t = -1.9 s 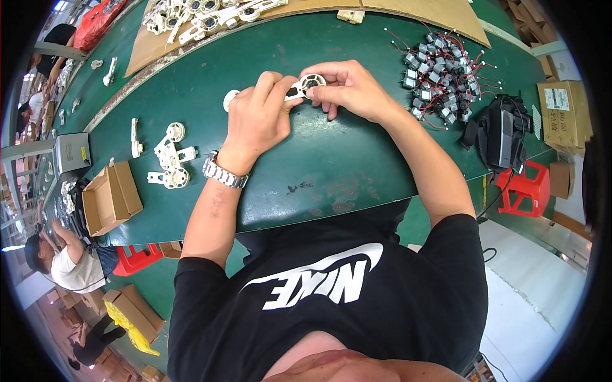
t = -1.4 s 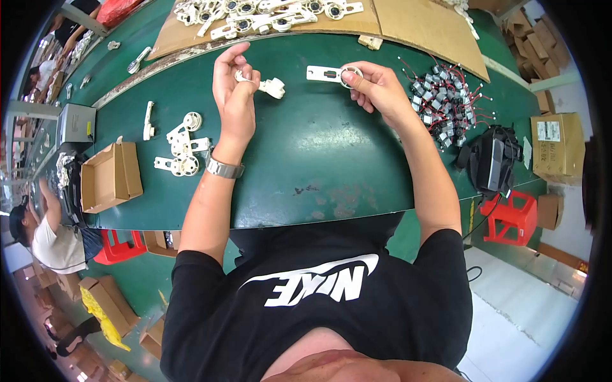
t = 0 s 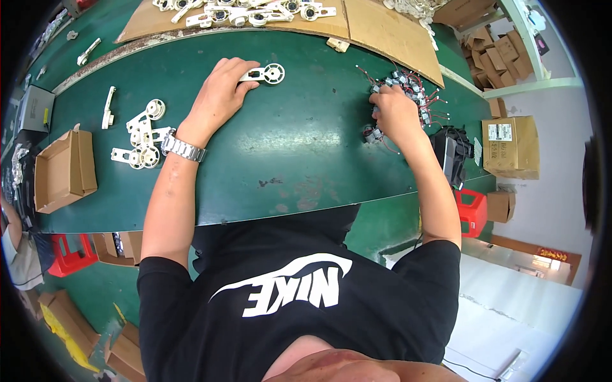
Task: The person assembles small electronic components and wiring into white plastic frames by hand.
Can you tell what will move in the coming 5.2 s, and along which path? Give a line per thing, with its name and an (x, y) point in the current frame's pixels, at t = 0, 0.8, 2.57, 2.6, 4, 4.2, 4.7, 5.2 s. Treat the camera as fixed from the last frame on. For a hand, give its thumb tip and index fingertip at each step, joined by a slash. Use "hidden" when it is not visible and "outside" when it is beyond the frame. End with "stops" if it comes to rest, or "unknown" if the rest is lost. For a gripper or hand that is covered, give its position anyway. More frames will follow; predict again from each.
white plastic frame with round end: (262, 74) (261, 76) (273, 89) (274, 89) (281, 88) (278, 87) (266, 36) hidden
white plastic frame with round end: (147, 115) (147, 115) (147, 115) (147, 115) (147, 115) (147, 115) (148, 113) (163, 69)
small motor with red wires: hidden (305, 72) (292, 88) (291, 89) (291, 86) (288, 86) (283, 36) hidden
left hand: (255, 84)/(258, 65) (257, 86)/(258, 69) (271, 98)/(274, 83) (271, 99)/(274, 83) (275, 96)/(279, 80) (273, 96)/(277, 75) (159, 119)/(139, 109) (173, 73)/(164, 55)
right hand: (378, 114)/(376, 106) (308, 68)/(302, 64) (290, 94)/(290, 82) (289, 94)/(289, 82) (285, 90)/(280, 82) (283, 89)/(279, 82) (279, 24)/(283, 38) (324, 51)/(317, 39)

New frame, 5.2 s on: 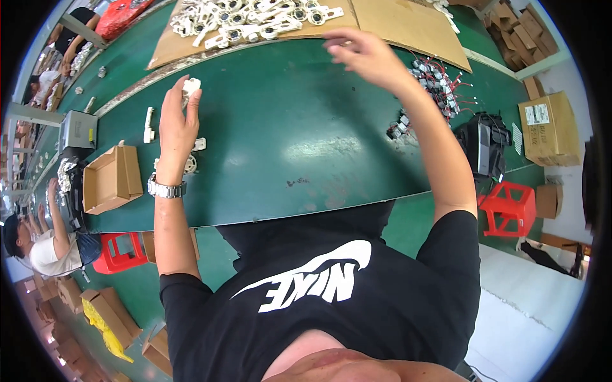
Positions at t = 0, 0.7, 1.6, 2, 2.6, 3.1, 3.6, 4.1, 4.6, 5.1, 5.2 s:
white plastic frame with round end: (190, 90) (281, 87) (283, 86) (286, 87) (291, 93) (291, 94) (291, 94) (291, 94) (291, 95) (296, 99) (297, 100)
small motor with red wires: hidden (394, 119) (312, 74) (306, 90) (299, 96) (301, 98) (303, 97) (302, 97) (298, 96) (304, 99) (305, 100)
left hand: (200, 92)/(190, 78) (290, 97)/(281, 80) (286, 97)/(284, 79) (287, 99)/(286, 80) (286, 96)/(289, 92) (286, 95)/(289, 91) (287, 95)/(290, 91) (288, 96)/(290, 93) (286, 96)/(290, 92) (292, 100)/(297, 93) (292, 100)/(298, 94)
right hand: (333, 52)/(325, 41) (393, 125)/(394, 111) (317, 83)/(308, 68) (313, 96)/(305, 83) (304, 104)/(302, 92) (306, 105)/(302, 91) (302, 103)/(300, 91) (304, 104)/(301, 91) (300, 104)/(300, 92) (302, 104)/(294, 94) (302, 104)/(294, 95)

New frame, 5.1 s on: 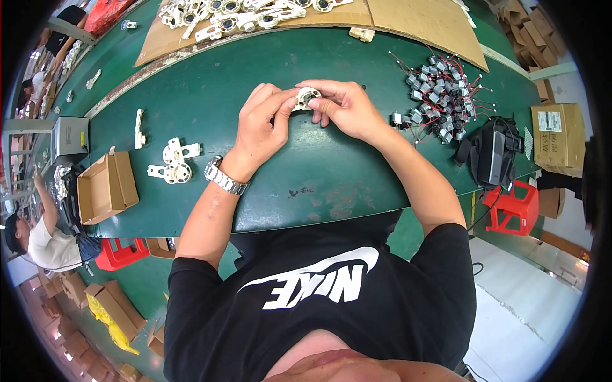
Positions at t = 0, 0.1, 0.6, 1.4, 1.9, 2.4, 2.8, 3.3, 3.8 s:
white plastic frame with round end: (300, 100) (301, 101) (298, 97) (303, 90) (271, 24) hidden hidden hidden hidden
white plastic frame with round end: (139, 129) (139, 129) (139, 129) (139, 129) (150, 109) (197, 107) (283, 94) (286, 86) (286, 89)
small motor with red wires: (309, 98) (310, 99) (305, 94) (319, 85) (287, 10) hidden hidden hidden hidden
small motor with red wires: hidden hidden hidden hidden hidden hidden (400, 119) (397, 75) (325, 83)
left hand: (295, 100)/(301, 92) (296, 100)/(301, 93) (290, 93)/(294, 88) (252, 73)/(242, 56) (154, 113)/(145, 116) (201, 63)/(201, 81) (263, 100)/(263, 86) (275, 91)/(278, 83) (278, 96)/(279, 81)
right hand: (306, 104)/(297, 91) (306, 103)/(297, 92) (303, 101)/(294, 86) (311, 87)/(308, 83) (280, 0)/(284, 12) (366, 47)/(362, 40) (400, 125)/(395, 109) (381, 80)/(385, 76) (320, 84)/(310, 73)

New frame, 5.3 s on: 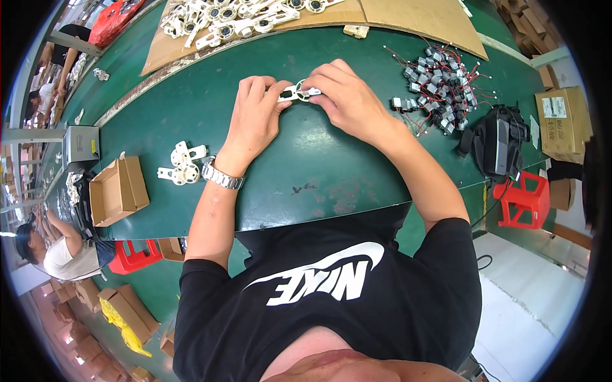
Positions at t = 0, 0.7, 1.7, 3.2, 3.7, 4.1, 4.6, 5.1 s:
white plastic frame with round end: (295, 93) (293, 94) (295, 94) (300, 95) (296, 93) (296, 94) (295, 96) (284, 63)
small motor with red wires: (314, 92) (307, 92) (310, 91) (315, 91) (312, 88) (312, 89) (314, 88) (305, 45)
left hand: (284, 101)/(290, 84) (290, 105)/(292, 86) (291, 106)/(290, 89) (295, 105)/(298, 88) (293, 105)/(294, 88) (293, 105)/(294, 88) (296, 106)/(296, 87) (199, 146)/(175, 160)
right hand: (316, 99)/(307, 87) (317, 96)/(307, 87) (311, 97)/(305, 77) (309, 90)/(303, 88) (307, 93)/(298, 85) (309, 97)/(301, 85) (307, 90)/(301, 86) (298, 37)/(302, 45)

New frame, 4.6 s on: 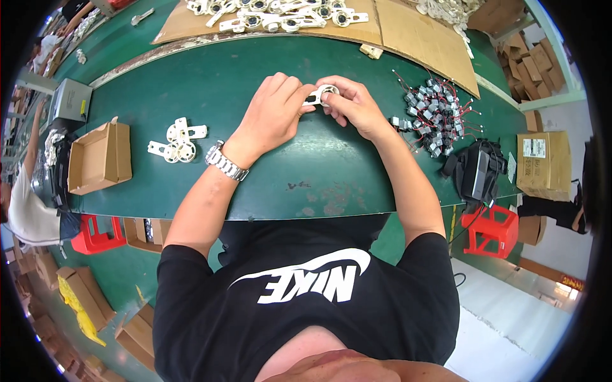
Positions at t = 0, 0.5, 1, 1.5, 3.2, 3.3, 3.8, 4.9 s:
white plastic frame with round end: (318, 95) (315, 62) hidden hidden hidden hidden hidden hidden
white plastic frame with round end: (184, 140) (175, 133) (166, 125) (286, 74) (289, 75) (290, 77) (309, 87) (312, 93)
small motor with red wires: (328, 94) (329, 53) hidden hidden hidden hidden hidden hidden
small motor with red wires: hidden hidden hidden (393, 116) (324, 95) stops
left hand: (308, 107)/(315, 88) (200, 125)/(172, 134) (175, 122)/(159, 134) (285, 67)/(279, 73) (277, 67)/(279, 70) (282, 69)/(281, 73) (304, 87)/(292, 87) (309, 94)/(298, 92)
right hand: (321, 94)/(314, 89) (326, 44)/(325, 52) (374, 61)/(368, 52) (391, 125)/(392, 110) (324, 102)/(317, 90) (324, 99)/(319, 87) (325, 103)/(327, 89) (321, 98)/(313, 87)

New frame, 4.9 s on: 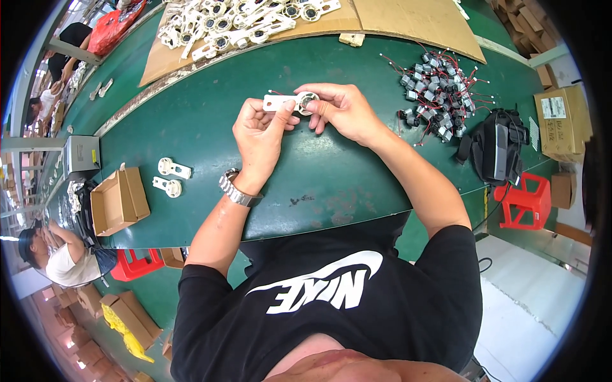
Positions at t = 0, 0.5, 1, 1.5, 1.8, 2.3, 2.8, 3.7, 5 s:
white plastic frame with round end: (292, 103) (289, 97) (290, 99) (301, 84) (274, 34) hidden hidden hidden hidden
white plastic frame with round end: (174, 169) (174, 169) (174, 169) (174, 169) (174, 170) (173, 126) (261, 84) (256, 100) (274, 103)
small motor with red wires: (307, 103) (305, 97) (306, 98) (317, 83) (290, 28) hidden hidden hidden hidden
left hand: (289, 105)/(278, 105) (284, 99)/(277, 99) (289, 104)/(278, 102) (268, 115)/(255, 101) (161, 180)/(170, 156) (168, 141)/(169, 122) (262, 87)/(264, 72) (249, 86)/(249, 82) (257, 96)/(259, 95)
right hand: (305, 105)/(295, 95) (303, 98)/(295, 91) (305, 100)/(295, 92) (309, 82)/(308, 84) (282, 18)/(299, 32) (359, 40)/(354, 33) (415, 118)/(404, 104) (308, 103)/(303, 93) (310, 111)/(305, 97)

